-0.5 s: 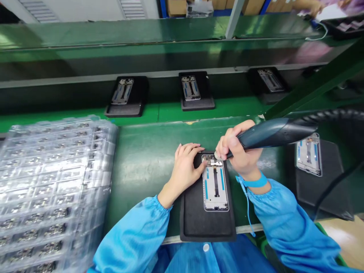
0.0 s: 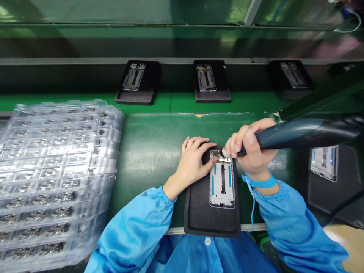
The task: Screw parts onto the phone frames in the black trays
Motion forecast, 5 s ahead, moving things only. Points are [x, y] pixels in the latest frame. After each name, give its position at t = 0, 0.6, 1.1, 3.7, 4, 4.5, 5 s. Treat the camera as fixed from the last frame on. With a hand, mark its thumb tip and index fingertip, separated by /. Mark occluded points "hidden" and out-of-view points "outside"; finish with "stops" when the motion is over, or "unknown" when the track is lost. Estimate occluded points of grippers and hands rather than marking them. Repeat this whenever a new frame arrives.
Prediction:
dark corded electric screwdriver: [287, 136] [289, 145] [287, 147] hidden [292, 147] [305, 144] [348, 135]
black tray with phone frame: [213, 193] [214, 192] [214, 192] [200, 171] [200, 171] [200, 171] [199, 168]
small black phone component: hidden hidden hidden [12, 205] [194, 177] [204, 178] [206, 177]
left hand: [214, 159]/[215, 148] [217, 162]/[218, 160] [214, 162]/[217, 163] [33, 198]/[26, 201] [189, 178]/[191, 180] [202, 177]/[203, 180] [202, 175]/[200, 156]
right hand: [243, 136]/[249, 138] [259, 143]/[257, 145] [258, 145]/[258, 146] unknown

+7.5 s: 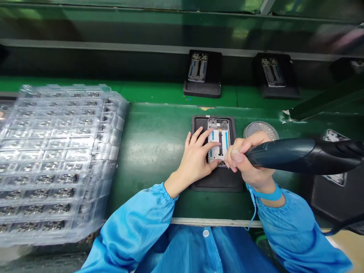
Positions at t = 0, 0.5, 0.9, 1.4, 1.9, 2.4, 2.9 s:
dark corded electric screwdriver: [305, 154] [317, 157] [326, 145] [335, 132] [332, 132] [337, 134] outside
black tray with phone frame: [216, 153] [192, 162] [163, 97] [191, 42] stops
black tray with phone frame: [203, 74] [203, 74] [203, 74] [230, 64] [216, 134] [216, 169] [222, 188]
left hand: [214, 159]/[219, 145] [207, 196]/[196, 160] [167, 128]/[167, 113] [214, 95]/[208, 81] [190, 161]/[196, 164] [196, 170]/[202, 170] [205, 152]/[212, 141]

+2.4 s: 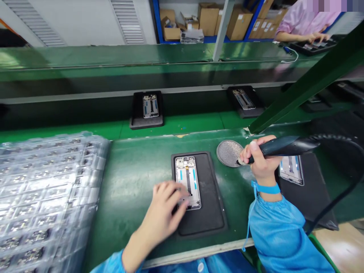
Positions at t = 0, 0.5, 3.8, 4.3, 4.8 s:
dark corded electric screwdriver: [277, 147] [281, 154] hidden [257, 161] [256, 160]
black tray with phone frame: [198, 193] [207, 213] [198, 184] stops
left hand: [182, 198]/[189, 197] [190, 177]/[195, 164] [182, 196]/[185, 193] [187, 193]/[189, 195] [189, 197]/[188, 194]
right hand: [249, 143]/[257, 147] [250, 150]/[255, 151] unknown

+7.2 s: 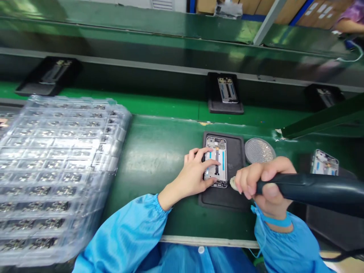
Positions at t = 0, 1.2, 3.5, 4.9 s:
dark corded electric screwdriver: [307, 190] [283, 188] outside [354, 156]
black tray with phone frame: [223, 171] [221, 171] [207, 88] [207, 88]
flat black tray with phone frame: [333, 199] [333, 199] [318, 199] [207, 197]
left hand: [214, 180]/[220, 166] [221, 189]/[223, 164] [299, 193]/[291, 177] [182, 161]/[189, 153]
right hand: [274, 187]/[269, 182] [232, 183]/[242, 183] [346, 211]/[342, 221] [324, 138]/[315, 149]

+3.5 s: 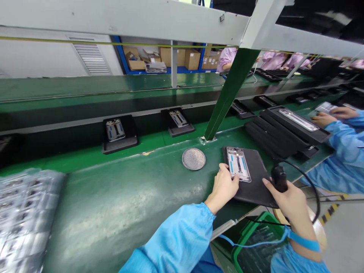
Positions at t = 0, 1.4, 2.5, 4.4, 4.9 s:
dark corded electric screwdriver: [279, 177] [225, 144] [219, 145] [175, 173] [184, 172]
flat black tray with phone frame: [250, 175] [172, 224] [177, 223] [181, 233] [175, 224]
left hand: [236, 178]/[229, 169] [141, 201]/[148, 189] [155, 200]/[157, 186] [162, 210]/[161, 194] outside
right hand: [262, 176]/[269, 183] [208, 140]/[216, 146] [201, 145]/[210, 149] [151, 179]/[167, 173] unknown

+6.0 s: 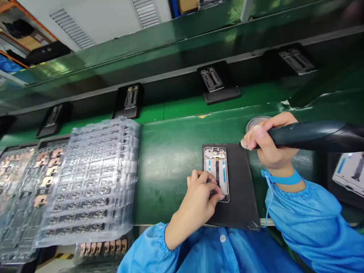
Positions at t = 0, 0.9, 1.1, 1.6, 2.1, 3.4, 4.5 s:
dark corded electric screwdriver: [307, 136] [355, 108] [352, 104] [352, 112] [347, 112] [271, 156] [327, 126]
flat black tray with phone frame: [230, 185] [228, 173] [229, 159] [231, 157] [231, 156] [230, 156] [198, 90]
small black phone component: [222, 197] [223, 185] [225, 170] [226, 169] [227, 168] [232, 167] hidden
left hand: [219, 196]/[222, 200] [218, 181]/[218, 172] [220, 168]/[219, 158] [219, 167]/[221, 155] [220, 167]/[222, 155] [227, 167]/[230, 155] [195, 111]/[189, 100]
right hand: [251, 128]/[261, 132] [309, 98]/[317, 106] [301, 99]/[308, 108] [298, 108]/[307, 117] [291, 110]/[304, 117] [228, 161]/[239, 159] [275, 121]/[283, 126]

